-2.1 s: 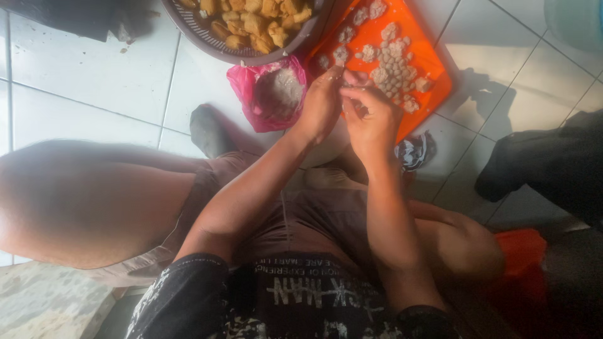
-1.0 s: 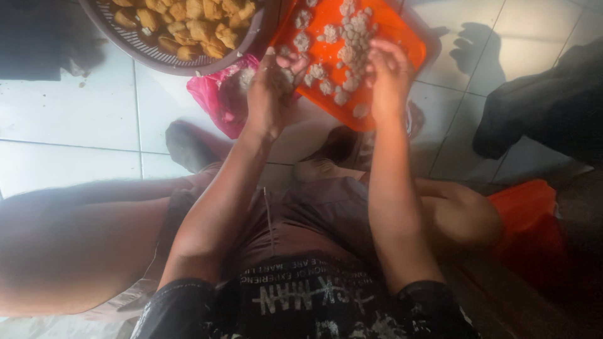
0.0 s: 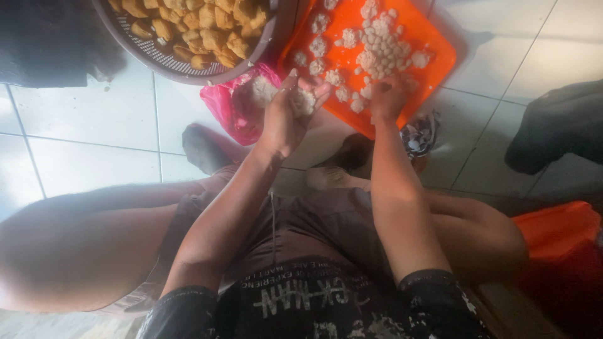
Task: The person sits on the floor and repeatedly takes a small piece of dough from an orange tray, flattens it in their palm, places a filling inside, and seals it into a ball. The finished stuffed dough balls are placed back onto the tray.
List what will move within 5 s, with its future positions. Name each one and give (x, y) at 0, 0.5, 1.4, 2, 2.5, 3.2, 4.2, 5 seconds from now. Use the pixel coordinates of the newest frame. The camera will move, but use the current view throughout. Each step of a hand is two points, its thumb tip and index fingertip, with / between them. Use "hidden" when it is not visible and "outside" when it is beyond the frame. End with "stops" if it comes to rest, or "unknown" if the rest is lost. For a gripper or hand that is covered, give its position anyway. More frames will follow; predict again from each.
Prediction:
left hand: (292, 73)/(306, 87) (293, 78)/(307, 92) (290, 80)/(300, 94) (284, 70)/(298, 85) (291, 69)/(303, 78) (282, 58)/(301, 78) (290, 67)/(308, 82) (300, 70)/(325, 75)
right hand: (378, 69)/(382, 67) (370, 78)/(382, 83) (372, 91)/(378, 87) (373, 27)/(387, 19) (376, 69)/(382, 61) (309, 104)/(311, 92) (308, 111)/(308, 87) (315, 109)/(306, 94)

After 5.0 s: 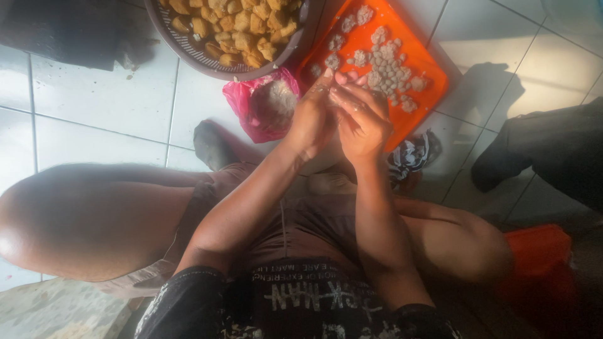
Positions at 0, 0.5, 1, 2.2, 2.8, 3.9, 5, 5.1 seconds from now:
lumpy dough ball: (334, 96) (335, 94) (327, 99) (345, 108) (363, 113) (393, 100) (412, 96) (419, 99)
left hand: (326, 71)/(348, 78) (312, 65)/(345, 46) (323, 69)/(347, 52) (329, 77)/(346, 49) (313, 68)/(339, 48) (308, 66)/(329, 46) stops
right hand: (338, 105)/(335, 87) (330, 107)/(345, 78) (326, 102)/(330, 90) (366, 94)/(348, 77) (384, 80)/(370, 102) (433, 77)/(399, 73) (444, 69)/(428, 80) (459, 61)/(438, 87)

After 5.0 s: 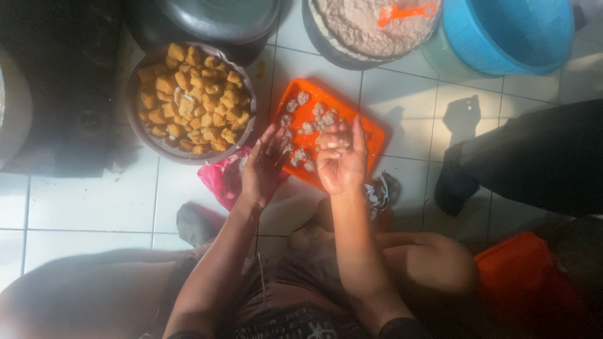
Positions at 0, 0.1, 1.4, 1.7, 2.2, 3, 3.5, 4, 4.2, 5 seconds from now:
lumpy dough ball: (341, 145) (343, 146) (378, 108) (388, 108) hidden hidden (354, 168) stops
left hand: (259, 141)/(274, 125) (259, 142)/(273, 126) (234, 132)/(237, 115) (225, 137)/(209, 117) (226, 141)/(210, 121) (228, 140)/(210, 117) (227, 140)/(209, 118) (227, 139)/(209, 117) stops
right hand: (358, 122)/(347, 131) (362, 115)/(352, 134) (394, 85)/(380, 82) (407, 86)/(390, 85) (356, 148)/(357, 149) (349, 169)/(354, 156) (332, 177)/(354, 161) (339, 180)/(349, 162) (341, 180)/(346, 164) (346, 178)/(343, 171)

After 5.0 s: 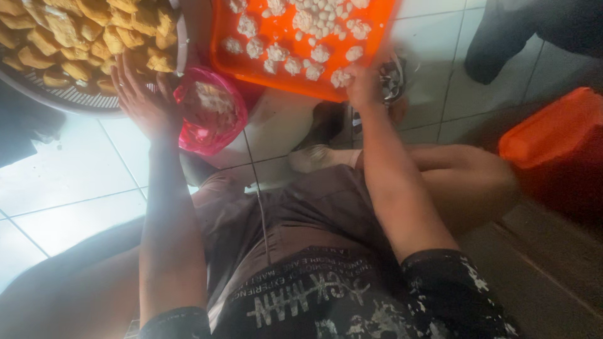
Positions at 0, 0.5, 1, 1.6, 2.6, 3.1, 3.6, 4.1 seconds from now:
lumpy dough ball: (339, 79) (339, 77) (336, 76) (286, 105) (245, 90) (226, 97) (248, 96) (270, 103)
left hand: (161, 57)/(115, 30) (162, 59)/(114, 31) (161, 58)/(112, 28) (223, 66)/(211, 42) (222, 59)/(242, 74) (218, 82)/(224, 86) (218, 75)/(246, 91) (252, 86)/(273, 103)
right hand: (344, 74)/(339, 63) (344, 66)/(344, 64) (325, 77)/(343, 51) (273, 79)/(266, 91) (282, 89)/(284, 81) (298, 71)/(296, 63) (267, 108)/(271, 77) (274, 114)/(269, 87)

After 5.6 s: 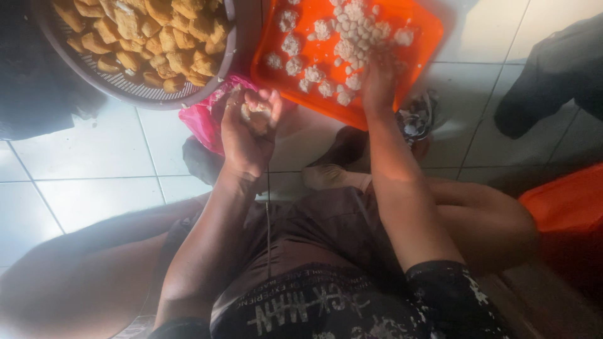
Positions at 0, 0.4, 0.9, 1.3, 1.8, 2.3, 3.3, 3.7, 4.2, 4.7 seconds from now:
lumpy dough ball: (256, 117) (264, 118) (252, 136) (256, 127) (291, 101) (283, 114) (272, 118) (276, 121) (282, 120) (280, 115)
small dough pieces: hidden hidden hidden hidden (310, 114) (290, 125) hidden hidden hidden hidden
left hand: (238, 93)/(249, 103) (246, 96)/(256, 110) (232, 111)/(243, 126) (237, 97)/(250, 111) (270, 79)/(288, 87) (270, 84)/(290, 93) (262, 86)/(279, 96) (270, 91)/(286, 102) (269, 92)/(288, 100) (258, 91)/(277, 99)
right hand: (365, 51)/(368, 32) (358, 53)/(358, 49) (355, 50)/(355, 50) (366, 56)/(362, 53) (305, 128)/(299, 109) (290, 133)/(284, 115) (282, 139)/(278, 124) (272, 141)/(267, 132) (280, 139)/(273, 132) (280, 147)/(270, 138)

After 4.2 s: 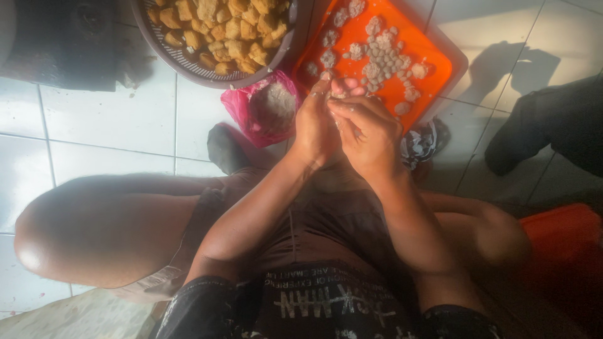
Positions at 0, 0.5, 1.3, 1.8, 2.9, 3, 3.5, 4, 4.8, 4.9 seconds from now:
lumpy dough ball: (334, 99) (331, 97) (323, 99) (328, 103) (321, 85) (324, 89) (328, 97) (327, 91) (354, 106) (362, 104)
left hand: (323, 78)/(338, 87) (310, 78)/(326, 87) (309, 77)/(326, 85) (313, 88)/(329, 95) (306, 56)/(322, 64) (309, 58)/(337, 58) (314, 57)/(352, 51) (321, 65)/(342, 53) (333, 95)/(346, 69) (316, 74)/(333, 55)
right hand: (335, 110)/(334, 101) (330, 120)/(327, 108) (336, 118)/(324, 101) (329, 109)/(336, 101) (339, 80)/(331, 69) (329, 83)/(327, 73) (328, 115)/(333, 79) (334, 103)/(334, 99) (378, 85)/(364, 94) (383, 86)/(358, 92)

